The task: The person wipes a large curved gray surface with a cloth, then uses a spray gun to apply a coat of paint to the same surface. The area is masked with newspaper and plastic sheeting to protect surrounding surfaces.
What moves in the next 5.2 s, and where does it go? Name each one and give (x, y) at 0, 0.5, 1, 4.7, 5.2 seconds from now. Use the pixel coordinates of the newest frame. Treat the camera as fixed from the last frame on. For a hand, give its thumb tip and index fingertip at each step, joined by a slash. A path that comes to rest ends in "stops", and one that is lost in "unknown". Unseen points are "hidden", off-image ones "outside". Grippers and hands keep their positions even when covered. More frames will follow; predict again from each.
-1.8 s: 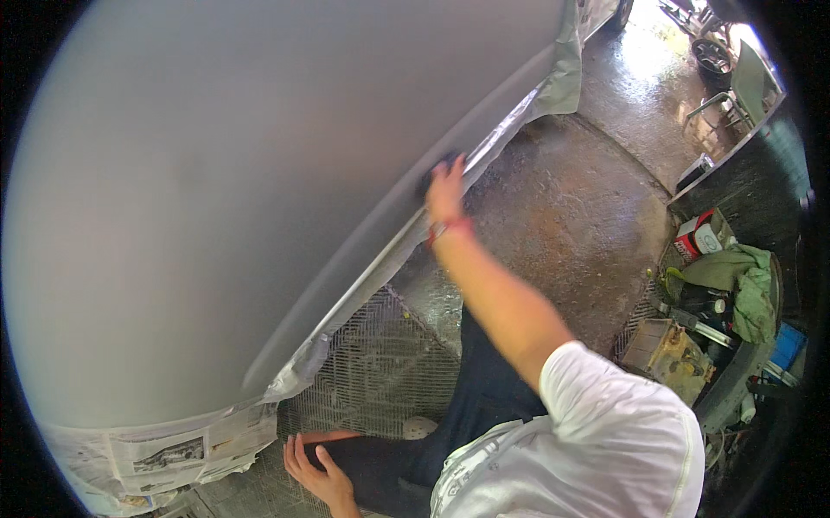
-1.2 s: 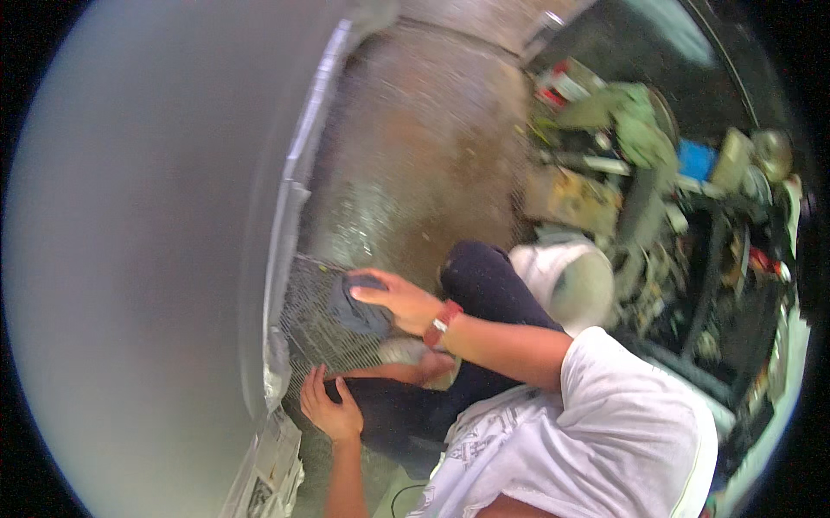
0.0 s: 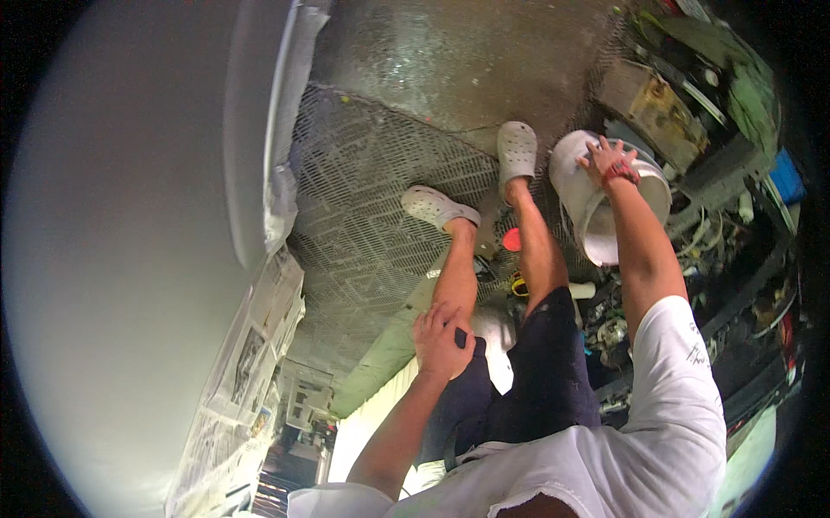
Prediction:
white plastic bucket: (607, 198) (610, 198) (617, 218) (305, 406) (302, 409)
left hand: (469, 334)/(459, 310) (432, 323)/(406, 302) (399, 388)/(393, 382) unknown
right hand: (578, 162)/(590, 145) (641, 220)/(668, 216) (641, 207)/(633, 222) (305, 396)/(308, 401) (292, 395)/(298, 395)

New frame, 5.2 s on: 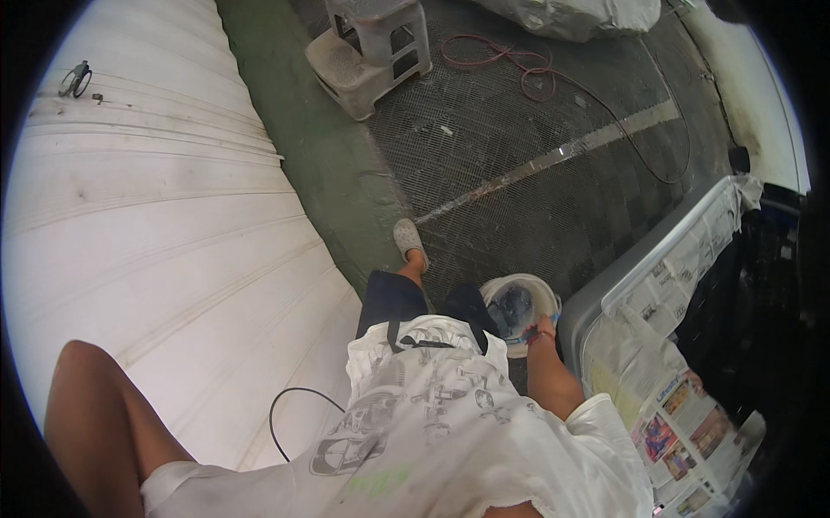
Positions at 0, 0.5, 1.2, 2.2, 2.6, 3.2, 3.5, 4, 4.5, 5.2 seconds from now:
white plastic bucket: (521, 312) (423, 197) (353, 172) stops
right hand: (540, 310)/(532, 318) (412, 238)/(418, 230) (439, 228)/(438, 221) (612, 198)/(604, 216) (667, 150)/(663, 162) (683, 94)/(679, 102) (686, 82)/(683, 87) (718, 43)/(719, 48) (695, 48)/(689, 47) (706, 45)/(704, 54)

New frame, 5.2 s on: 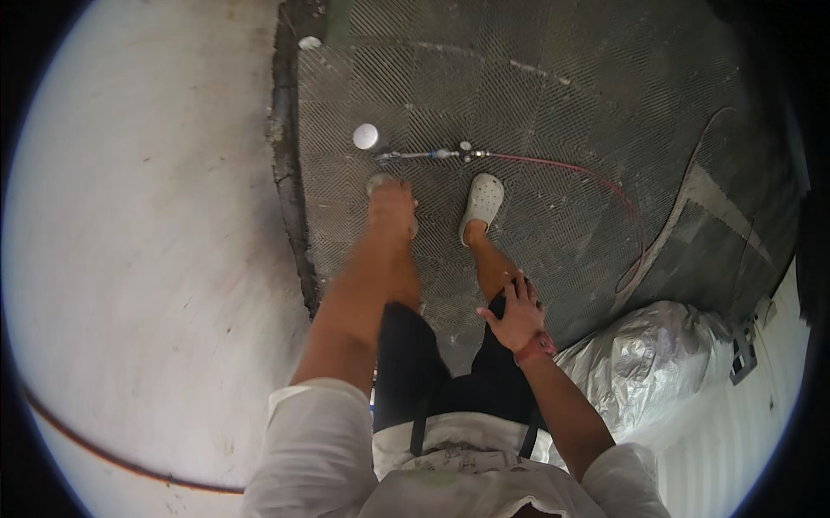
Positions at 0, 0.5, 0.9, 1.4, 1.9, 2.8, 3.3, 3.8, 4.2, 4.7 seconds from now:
metal spray gun with paint cup: (381, 150) (371, 152) (372, 237) (489, 342) (622, 427) (688, 458) hidden hidden hidden hidden
red air hose: (616, 192) (616, 192) (603, 154) (566, 161) (604, 125) (589, 168) (598, 91) (598, 29) (755, 89) hidden
left hand: (408, 206)/(398, 187) (395, 167)/(393, 163) (408, 227)/(414, 208) (496, 321)/(497, 316) (611, 427)/(618, 410) unknown
right hand: (482, 311)/(511, 273) (473, 308)/(496, 288) (427, 320)/(451, 305) (415, 337)/(462, 322) (601, 410)/(613, 389) (654, 471)/(673, 416) unknown

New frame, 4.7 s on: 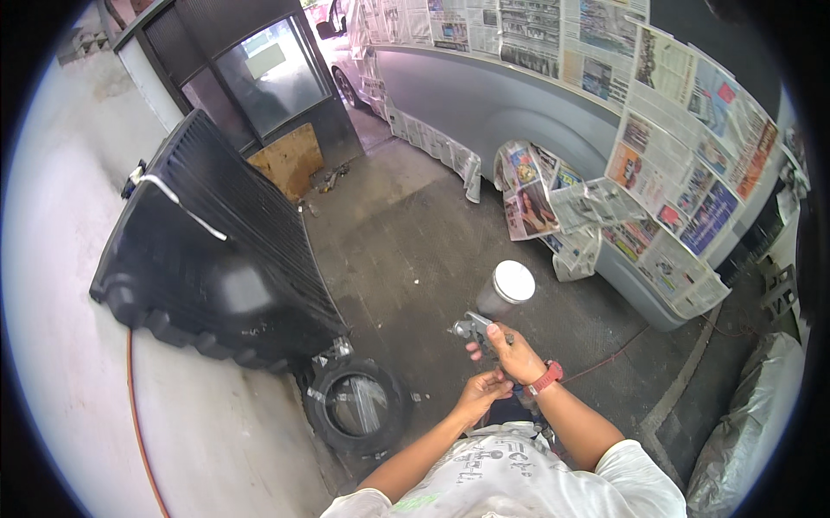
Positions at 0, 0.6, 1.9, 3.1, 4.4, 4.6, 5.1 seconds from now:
metal spray gun with paint cup: (485, 319) (414, 184) (351, 121) (334, 124) (391, 100) (395, 86) (400, 66)
red air hose: (607, 359) (568, 212) hidden (352, 126) (400, 103) (397, 85) (412, 81)
left hand: (507, 383)/(511, 380) (445, 242)/(446, 242) (345, 158)/(350, 162) (329, 148)/(337, 152) (381, 121)/(387, 126) (388, 93)/(392, 98) (394, 60)/(386, 58)
right hand: (492, 325)/(478, 335) (411, 183)/(409, 203) (349, 118)/(353, 130) (326, 121)/(334, 135) (386, 96)/(387, 109) (390, 81)/(392, 95) (393, 63)/(394, 74)

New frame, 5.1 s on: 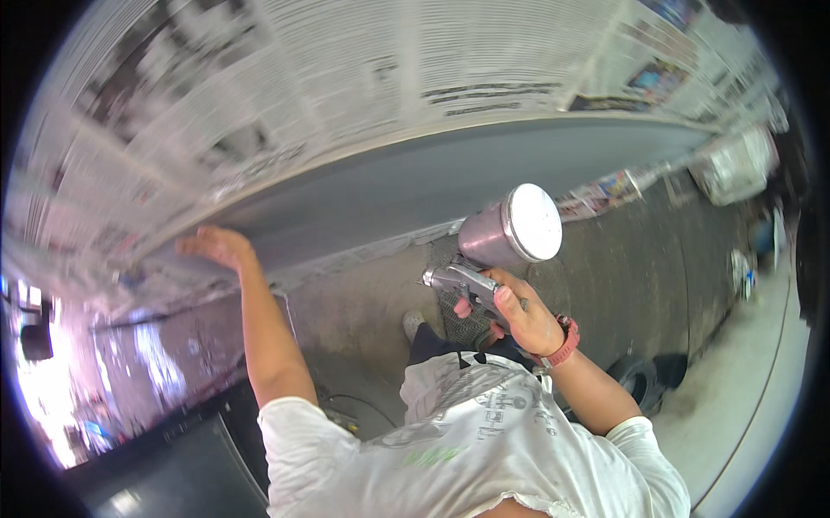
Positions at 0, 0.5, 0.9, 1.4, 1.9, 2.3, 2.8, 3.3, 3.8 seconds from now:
metal spray gun with paint cup: (480, 263) (620, 271) (653, 266) (639, 266) (609, 271) (559, 281) (578, 276) (510, 295) (494, 292)
red air hose: (620, 271) (622, 232) (641, 271) (653, 304) (631, 302) (596, 315) (610, 307) (565, 316) (542, 315)
left hand: (199, 228)/(175, 244) (461, 187)/(469, 149) (579, 159)/(606, 147) (560, 167)/(582, 168) (548, 173)/(562, 174) (427, 193)/(440, 207) (552, 166)/(550, 185) (414, 213)/(399, 216) (398, 229)/(418, 227)
right hand: (499, 288)/(467, 293) (638, 289)/(594, 275) (664, 284)/(635, 270) (647, 276)/(626, 270) (615, 277)/(597, 271) (563, 286)/(548, 281) (580, 282)/(565, 276) (512, 301)/(498, 295) (496, 298)/(481, 295)

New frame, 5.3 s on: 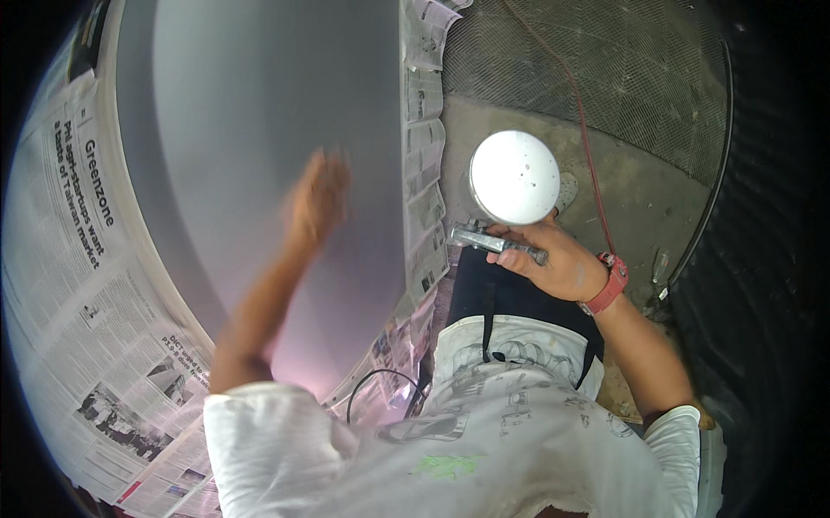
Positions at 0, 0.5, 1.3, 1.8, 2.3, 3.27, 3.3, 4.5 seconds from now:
metal spray gun with paint cup: (498, 221) (487, 235) (435, 277) (468, 255) outside hidden hidden (591, 368)
red air hose: (580, 110) (569, 136) (513, 114) (448, 40) outside outside outside hidden
left hand: (339, 210)/(347, 170) (362, 336)/(366, 312) (330, 330)/(334, 301) (308, 286)/(283, 261) (258, 53)/(236, 18) (449, 1)/(437, 16) outside/(475, 32) (672, 263)/(664, 253)
right hand: (501, 260)/(491, 234) (488, 268)/(488, 240) (454, 323)/(452, 278) (489, 308)/(475, 268) (647, 19)/(551, 22) unknown

